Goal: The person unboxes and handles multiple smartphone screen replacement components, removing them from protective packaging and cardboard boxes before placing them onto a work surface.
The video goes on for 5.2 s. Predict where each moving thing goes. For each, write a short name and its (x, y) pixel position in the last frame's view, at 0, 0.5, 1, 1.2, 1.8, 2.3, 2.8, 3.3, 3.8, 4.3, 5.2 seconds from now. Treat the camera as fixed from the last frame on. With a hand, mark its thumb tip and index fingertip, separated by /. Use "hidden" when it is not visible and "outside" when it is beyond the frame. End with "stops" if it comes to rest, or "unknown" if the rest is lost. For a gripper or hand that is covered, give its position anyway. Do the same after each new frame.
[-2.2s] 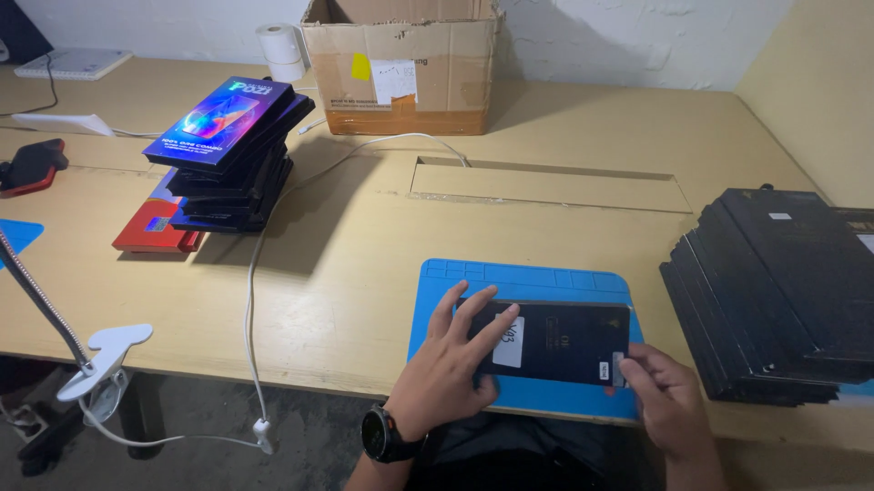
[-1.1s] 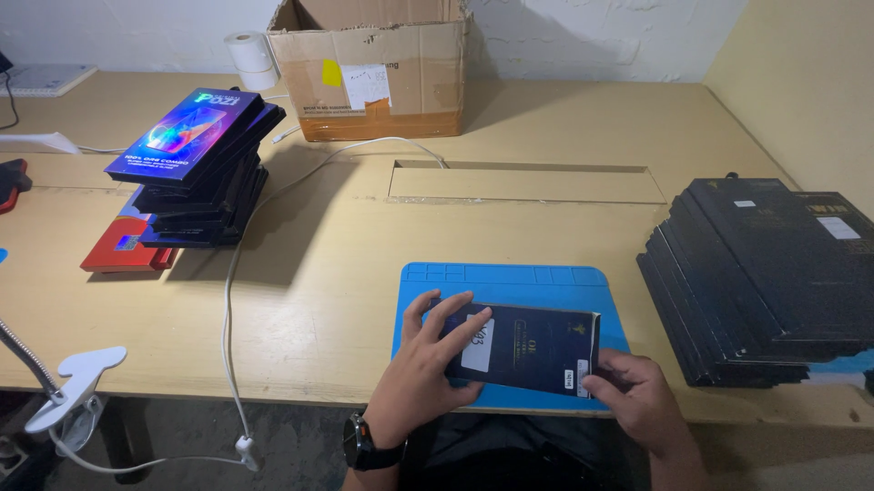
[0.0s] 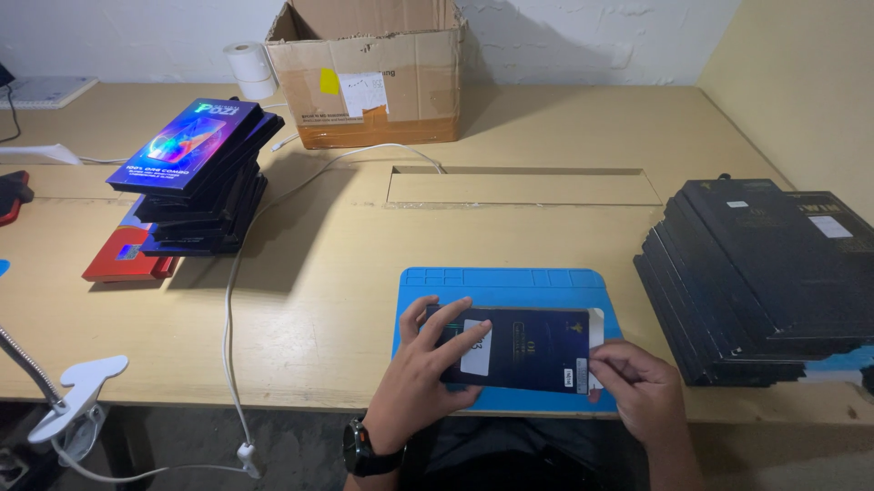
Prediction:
dark blue screen box labeled Y93: (516, 349) (510, 347) (511, 347) (511, 350) (507, 341) (503, 341) (387, 333) (329, 321) stops
clear bubble wrap sleeve: hidden hidden hidden hidden (595, 342) (608, 342) (594, 327) (586, 333) (551, 326) (530, 311) (519, 331)
black phone replacement screen: hidden hidden hidden hidden hidden (599, 344) (588, 333) (577, 336) (546, 329) (528, 316) (515, 336)
left hand: (475, 383)/(488, 328) (472, 376)/(486, 330) (477, 379)/(488, 332) (475, 380)/(488, 334) (475, 374)/(484, 328) (472, 378)/(479, 325) (378, 390)/(354, 336) (359, 359)/(322, 339) (518, 395)/(487, 296) (506, 353)/(469, 280) (495, 367)/(463, 307)
right hand: (590, 367)/(586, 362) (588, 365)/(575, 356) (587, 367)/(585, 361) (587, 373)/(586, 361) (606, 358)/(597, 357) (610, 351)/(603, 339) (643, 342)/(645, 320) (630, 343)/(632, 320) (602, 336)/(593, 318) (570, 314)/(563, 298) (606, 342)/(592, 334)

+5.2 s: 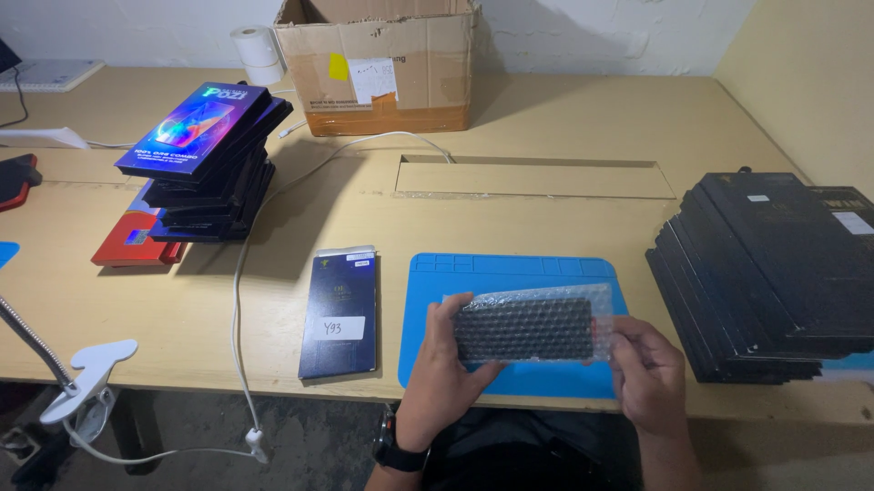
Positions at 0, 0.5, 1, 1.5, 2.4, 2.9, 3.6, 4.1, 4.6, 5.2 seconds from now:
clear bubble wrap sleeve: (530, 325) (541, 342) (402, 308) stops
black phone replacement screen: (524, 330) (539, 343) (602, 300) (595, 310) (561, 341) (548, 328) (554, 333) (556, 334) (553, 333) (545, 322)
left hand: (504, 361)/(473, 300) (499, 367)/(483, 295) (421, 358)/(321, 301) (413, 370)/(380, 322) (507, 371)/(481, 381) (500, 359)/(499, 359) (506, 369)/(488, 378) (507, 370)/(498, 375) (507, 366)/(484, 379) (492, 354)/(494, 347)
right hand: (617, 338)/(603, 329) (595, 357)/(583, 364) (660, 320)/(655, 300) (651, 324)/(651, 307) (622, 337)/(603, 321) (624, 326)/(627, 321) (624, 326)/(628, 319) (625, 327)/(630, 321) (623, 330)/(626, 327) (608, 355)/(608, 355)

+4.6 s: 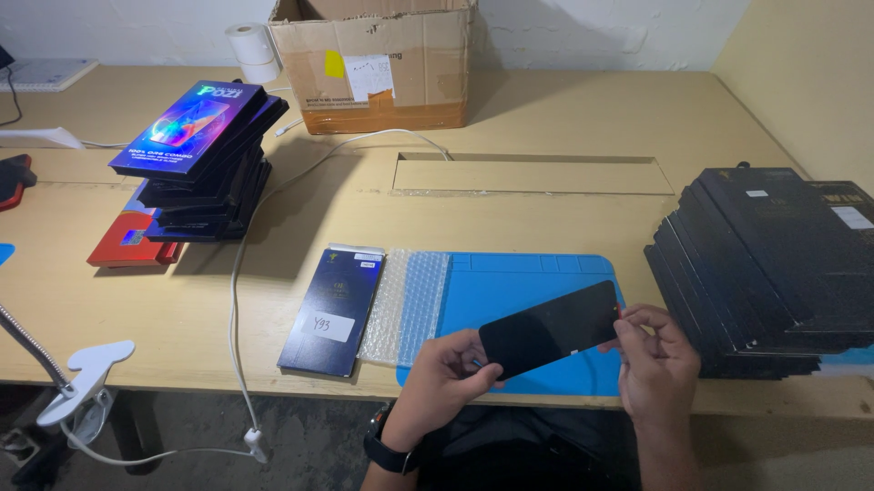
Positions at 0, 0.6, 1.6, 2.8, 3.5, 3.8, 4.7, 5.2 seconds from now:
black phone replacement screen: (550, 330) (542, 319) (532, 312) (533, 310) (536, 312) (534, 309) (536, 314) (538, 316)
clear protective film with red tab: (552, 331) (548, 331) (534, 363) (543, 362) (546, 365) (543, 361) (540, 338) (539, 339)
left hand: (504, 363)/(481, 377) (489, 352)/(490, 345) (462, 338)/(452, 320) (466, 338)/(462, 343) (472, 346)/(466, 342) (462, 335)/(459, 343) (468, 341)/(472, 342) (465, 333)/(454, 311)
right hand: (620, 326)/(623, 324) (605, 352)/(605, 352) (619, 368)/(615, 373) unknown

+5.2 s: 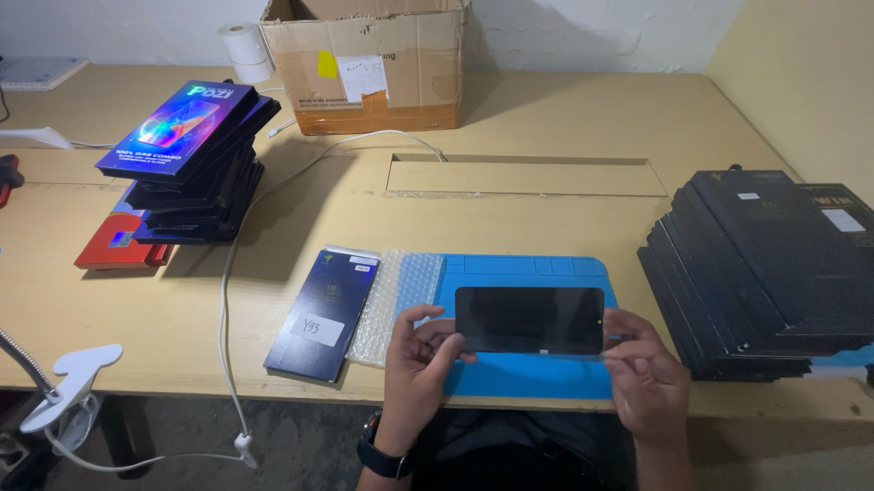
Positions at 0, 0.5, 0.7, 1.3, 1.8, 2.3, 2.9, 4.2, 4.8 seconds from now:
black phone replacement screen: (530, 321) (533, 326) (534, 327) (532, 329) (529, 346) (529, 352) (510, 360) (523, 368) (529, 367)
clear protective film with red tab: (531, 344) (534, 360) (535, 361) (532, 344) (528, 343) (529, 352) (513, 362) (530, 380) (534, 370)
left hand: (457, 338)/(446, 315) (460, 335)/(455, 299) (461, 333)/(460, 299) (464, 338)/(463, 306) (462, 355)/(474, 319) (460, 358)/(489, 337) (444, 327)/(468, 339) (458, 343)/(483, 342) (465, 344)/(487, 356)
right hand: (608, 362)/(609, 364) (608, 375)/(611, 375) (609, 375)/(610, 375) (613, 352)/(609, 353) (611, 354)/(604, 347) (611, 365)/(602, 359) (591, 370)/(583, 368) (602, 361)/(595, 366) (614, 361)/(609, 367)

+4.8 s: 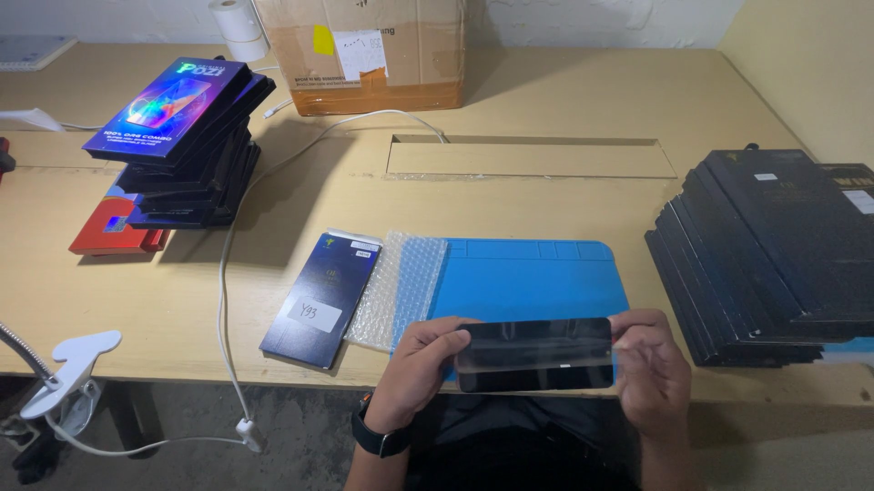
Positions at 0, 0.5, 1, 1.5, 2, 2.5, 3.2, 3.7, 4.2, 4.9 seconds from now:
black phone replacement screen: (534, 355) (530, 353) (517, 312) (520, 303) (531, 315) (530, 313) (548, 346) (551, 346) (552, 345) (556, 334)
left hand: (469, 332)/(491, 343) (469, 328)/(468, 367) (456, 316)/(480, 311) (476, 334)/(484, 321) (485, 343)/(490, 326) (483, 342)/(487, 326) (492, 363)/(503, 349) (491, 360)/(503, 343) (494, 362)/(508, 345) (490, 356)/(498, 308)
right hand: (621, 348)/(616, 354) (635, 348)/(622, 352) (630, 340)/(629, 344) (574, 359)/(567, 307) (560, 366)/(553, 306) (606, 328)/(610, 280) (608, 329)/(593, 319) (656, 316)/(603, 318) (624, 329)/(607, 337) (622, 341)/(606, 324)

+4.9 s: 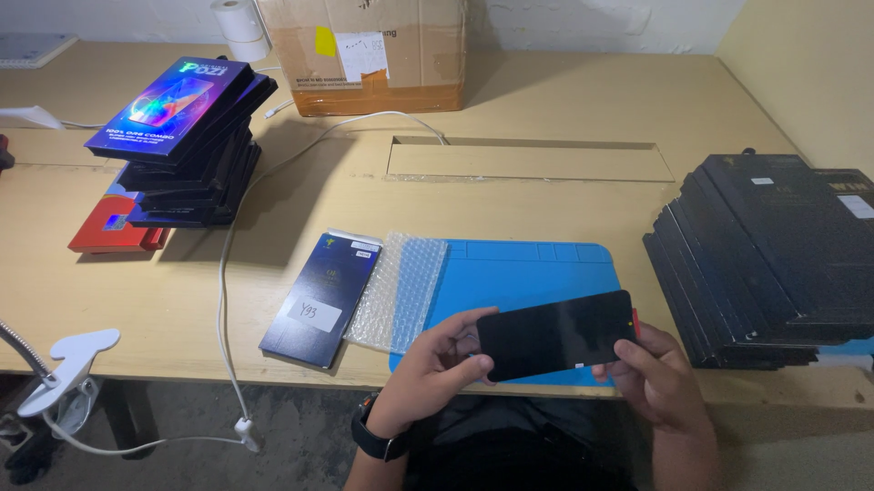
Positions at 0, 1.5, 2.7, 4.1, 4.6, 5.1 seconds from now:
black phone replacement screen: (556, 336) (550, 326) (576, 332) (506, 286) (530, 303) (535, 307)
left hand: (491, 356)/(499, 308) (487, 346)/(497, 332) (543, 379)/(542, 323) (520, 343)/(521, 286) (531, 363)/(548, 290) (529, 370)/(551, 298)
right hand: (621, 343)/(605, 326) (613, 345)/(593, 321) (656, 363)/(596, 360) (527, 353)/(517, 337) (523, 366)/(513, 348) (523, 365)/(526, 362)

